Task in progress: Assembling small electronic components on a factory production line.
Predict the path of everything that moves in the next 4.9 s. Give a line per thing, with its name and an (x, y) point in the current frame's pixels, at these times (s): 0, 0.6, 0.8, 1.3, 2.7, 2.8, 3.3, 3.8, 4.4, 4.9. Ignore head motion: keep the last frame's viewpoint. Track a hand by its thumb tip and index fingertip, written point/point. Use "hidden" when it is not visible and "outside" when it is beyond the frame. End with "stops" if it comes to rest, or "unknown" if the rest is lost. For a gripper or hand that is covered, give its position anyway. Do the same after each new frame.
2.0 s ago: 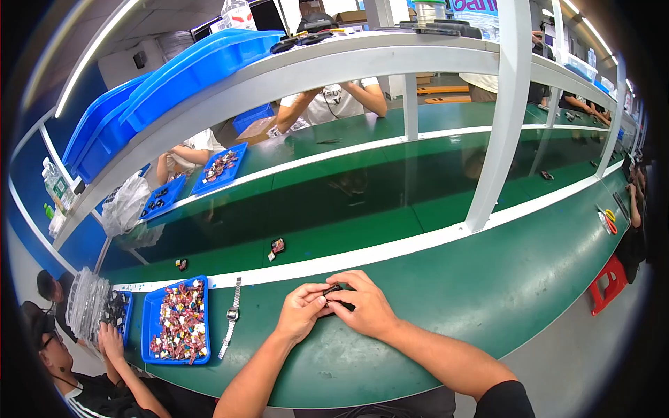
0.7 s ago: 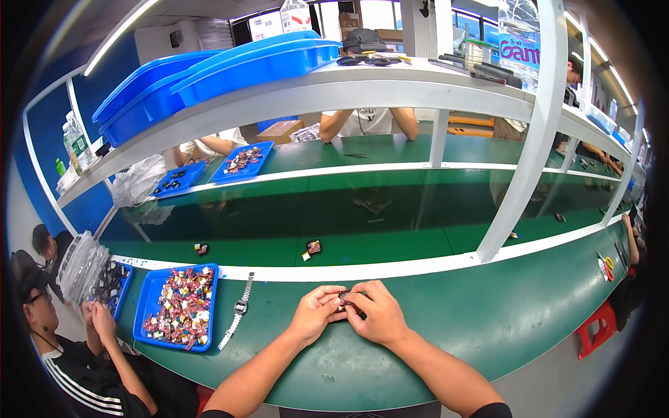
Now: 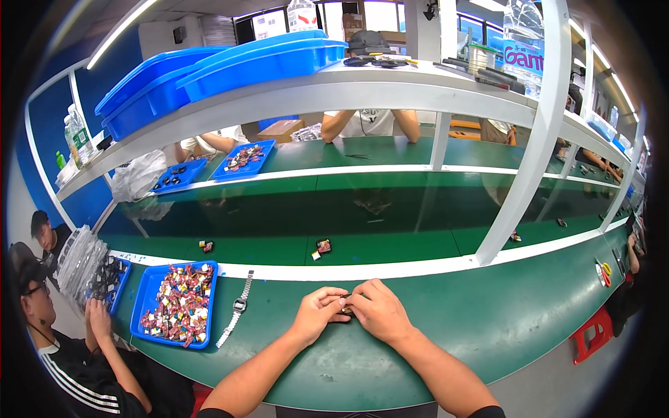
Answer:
left hand: (342, 300)/(347, 293) (342, 305)/(347, 293) (343, 306)/(348, 292) (341, 305)/(346, 293) (336, 298)/(343, 294) stops
right hand: (354, 308)/(352, 300) (350, 304)/(351, 297) (352, 306)/(352, 298) (352, 308)/(352, 300) (349, 311)/(343, 303) (349, 311)/(343, 303) (347, 313)/(341, 303) (345, 314)/(338, 303) (348, 309)/(347, 301) (347, 306)/(348, 300)

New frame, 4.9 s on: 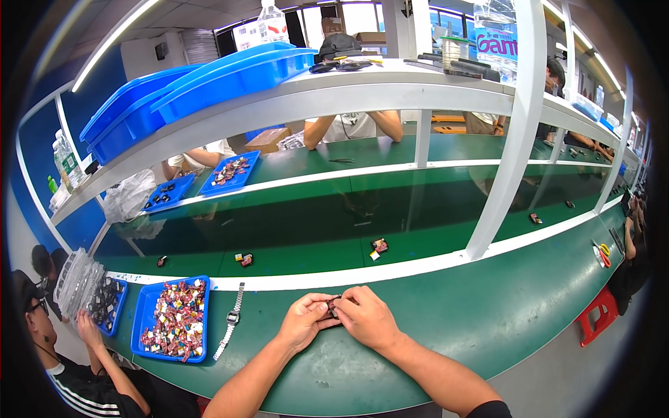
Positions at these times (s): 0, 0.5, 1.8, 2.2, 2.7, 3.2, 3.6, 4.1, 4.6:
small black electronic module with wires: (333, 307) (336, 310) (428, 234) (437, 248) stops
small black electronic module with wires: (379, 246) (379, 246) (379, 246) (378, 273) (320, 342) (311, 332) (292, 342) (294, 338) (325, 326)
left hand: (324, 304)/(330, 299) (324, 304)/(331, 299) (330, 306)/(340, 300) (318, 294)/(328, 289) (337, 305)/(351, 311) (339, 307)/(346, 295) (344, 313)/(349, 294) (344, 315)/(350, 298) (334, 308)/(346, 300)
right hand: (339, 311)/(339, 304) (342, 313)/(340, 307) (394, 245)/(415, 236) (379, 268)/(392, 249) (356, 321)/(345, 294) (357, 310)/(345, 301) (354, 314)/(352, 309) (353, 315)/(351, 312) (345, 317)/(344, 313)

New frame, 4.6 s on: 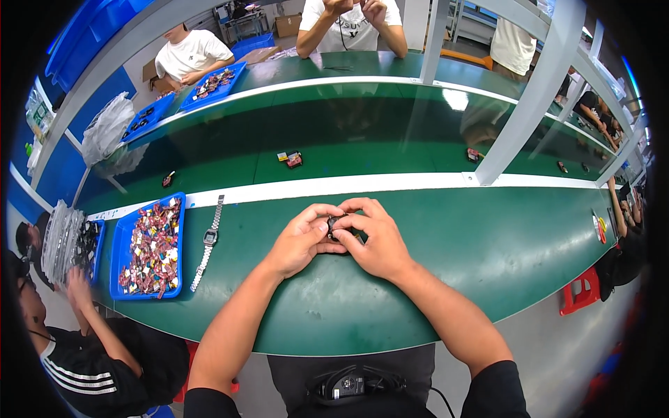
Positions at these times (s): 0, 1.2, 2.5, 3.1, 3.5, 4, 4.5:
small black electronic module with wires: (336, 227) (339, 226) (335, 229) (337, 232) (346, 245) (415, 158) (434, 156)
small black electronic module with wires: (293, 160) (293, 160) (293, 160) (293, 160) (293, 160) (293, 160) (367, 156)
right hand: (341, 233)/(339, 228) (337, 237)/(331, 227) (341, 229)/(342, 221) (344, 228)/(343, 220) (344, 225)/(344, 212) (419, 152)/(422, 153) (368, 164)/(383, 144)

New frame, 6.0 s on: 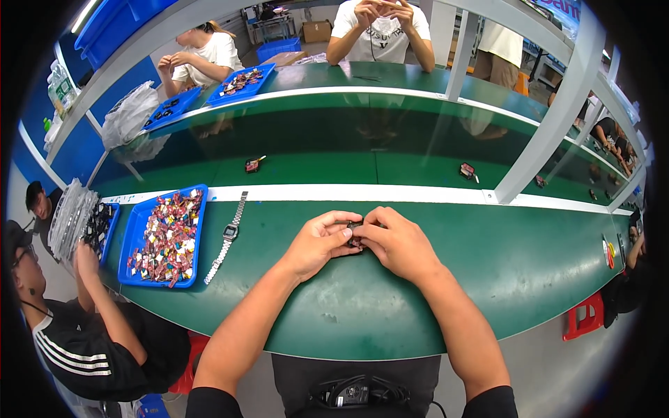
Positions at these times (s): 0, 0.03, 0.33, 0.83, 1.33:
small black electronic module with wires: (354, 236) (355, 236) (359, 236) (372, 234) (377, 235)
left hand: (350, 228)/(358, 218) (351, 229)/(359, 219) (350, 232)/(359, 220) (353, 245)/(362, 220) (345, 230)/(357, 221)

